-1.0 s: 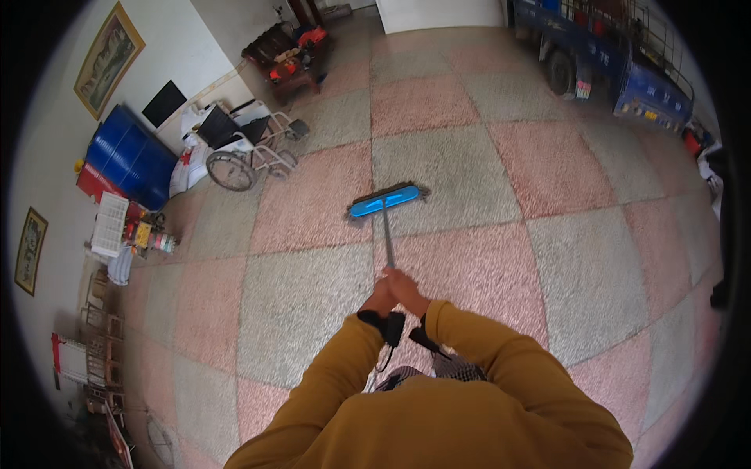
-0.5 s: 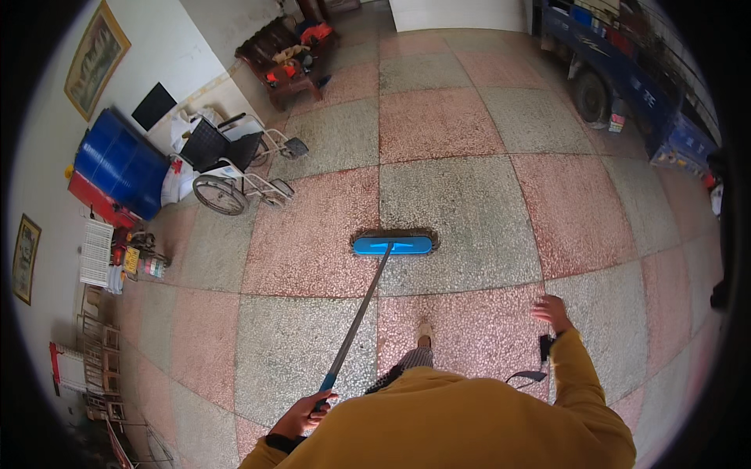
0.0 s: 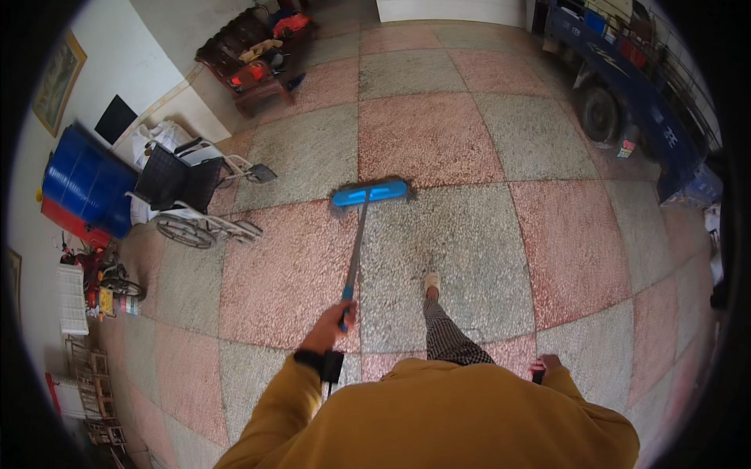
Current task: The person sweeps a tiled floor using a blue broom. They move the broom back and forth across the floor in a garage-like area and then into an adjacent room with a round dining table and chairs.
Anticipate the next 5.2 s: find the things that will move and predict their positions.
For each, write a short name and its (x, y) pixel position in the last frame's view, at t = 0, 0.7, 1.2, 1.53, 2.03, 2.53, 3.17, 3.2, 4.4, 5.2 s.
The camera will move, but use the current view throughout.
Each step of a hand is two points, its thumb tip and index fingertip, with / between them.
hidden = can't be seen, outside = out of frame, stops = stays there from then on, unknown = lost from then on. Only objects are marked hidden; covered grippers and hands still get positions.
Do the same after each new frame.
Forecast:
blue flat mop with grey handle: (357, 244) (349, 159) (356, 78) (365, 45) (349, 52) (346, 33) (341, 9) (340, 10) outside outside
left hand: (352, 302)/(351, 307) (318, 225)/(319, 233) (343, 98)/(350, 105) (363, 57)/(365, 58) (335, 49)/(335, 50) (339, 28)/(339, 28) (338, 9)/(339, 9) (337, 9)/(338, 9) outside outside
right hand: (541, 356)/(537, 357) (504, 199)/(504, 206) (403, 93)/(404, 100) (367, 56)/(363, 62) (339, 73)/(340, 77) (342, 52)/(343, 54) (339, 17)/(339, 18) (338, 18)/(338, 19) outside/(343, 1) outside

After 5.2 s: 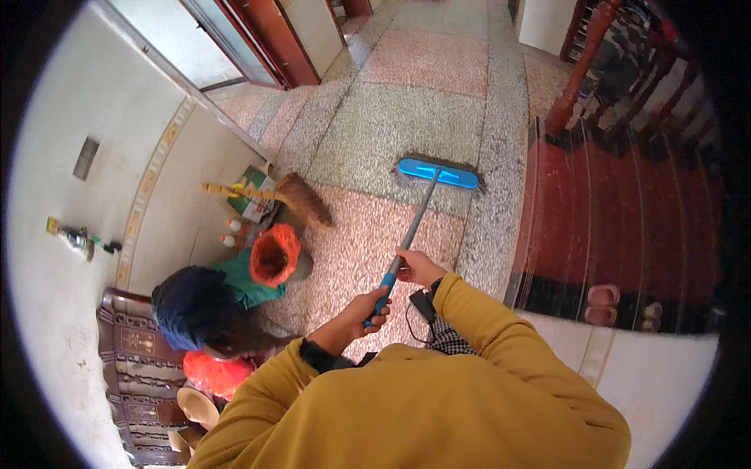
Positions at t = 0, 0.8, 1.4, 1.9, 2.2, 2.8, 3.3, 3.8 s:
blue flat mop with grey handle: (412, 230) (386, 119) (289, 102) (245, 82) (228, 75) (210, 71) (192, 81) (177, 87)
left hand: (386, 286)/(389, 302) (343, 154)/(341, 162) (256, 121)/(261, 125) (251, 87)/(252, 88) (238, 84)/(238, 84) (218, 75)/(219, 75) (202, 82)/(203, 81) (183, 87)/(184, 87)
right hand: (399, 246)/(398, 259) (382, 145)/(377, 155) (283, 143)/(286, 146) (249, 99)/(253, 102) (246, 80)/(249, 85) (224, 73)/(227, 77) (199, 81)/(200, 83) (199, 79)/(200, 82)

